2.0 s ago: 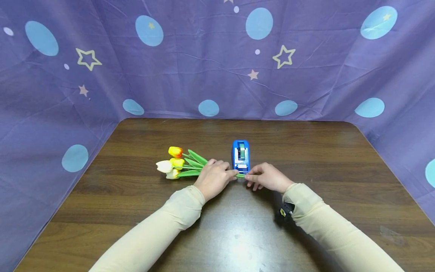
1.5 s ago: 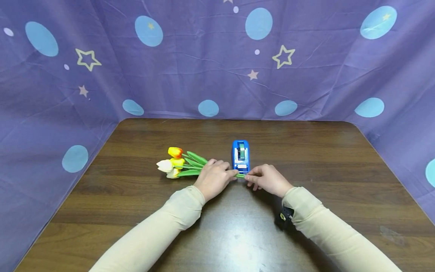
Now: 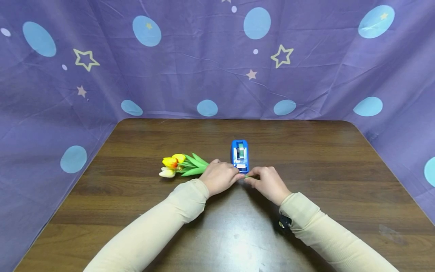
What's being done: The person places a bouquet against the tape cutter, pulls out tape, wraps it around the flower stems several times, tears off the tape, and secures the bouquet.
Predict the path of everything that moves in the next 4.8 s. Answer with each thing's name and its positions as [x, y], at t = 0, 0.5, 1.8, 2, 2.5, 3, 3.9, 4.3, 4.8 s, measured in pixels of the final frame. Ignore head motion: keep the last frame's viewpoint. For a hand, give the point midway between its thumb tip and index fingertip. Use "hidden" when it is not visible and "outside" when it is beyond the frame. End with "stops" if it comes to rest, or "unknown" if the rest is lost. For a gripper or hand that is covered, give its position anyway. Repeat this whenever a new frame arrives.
bouquet of artificial tulips: [194, 166] [197, 162] [195, 166] [196, 167] [196, 168] [196, 166] [199, 160] stops

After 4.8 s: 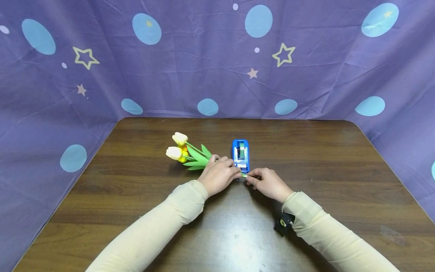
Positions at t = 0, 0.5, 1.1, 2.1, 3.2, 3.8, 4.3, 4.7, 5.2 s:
bouquet of artificial tulips: [198, 159] [198, 160] [198, 162] [196, 163] [194, 170] [194, 174] [195, 171] stops
left hand: [235, 174] [235, 174] [235, 174] [235, 177] [235, 184] [235, 188] [236, 186] stops
right hand: [241, 178] [242, 178] [242, 178] [241, 182] [242, 188] [241, 192] [241, 190] stops

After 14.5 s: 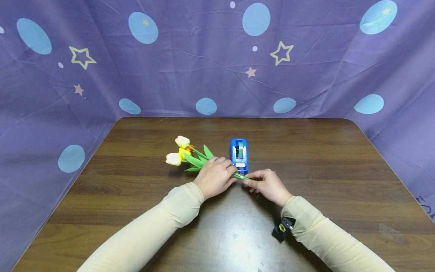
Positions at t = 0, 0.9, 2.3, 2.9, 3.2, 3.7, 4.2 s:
right hand: [240, 181] [240, 180] [240, 175] [236, 172] stops

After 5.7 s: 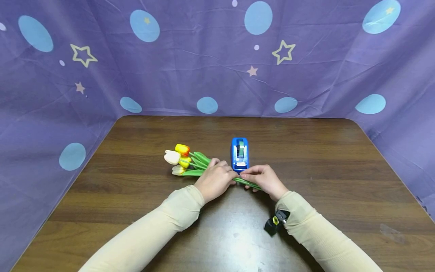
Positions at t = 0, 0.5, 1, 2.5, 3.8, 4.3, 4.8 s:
bouquet of artificial tulips: [198, 165] [198, 163] [200, 158] [224, 143] [234, 142] [240, 145] [245, 147]
left hand: [231, 180] [231, 178] [229, 177] [233, 160] [239, 161] [244, 165] [248, 166]

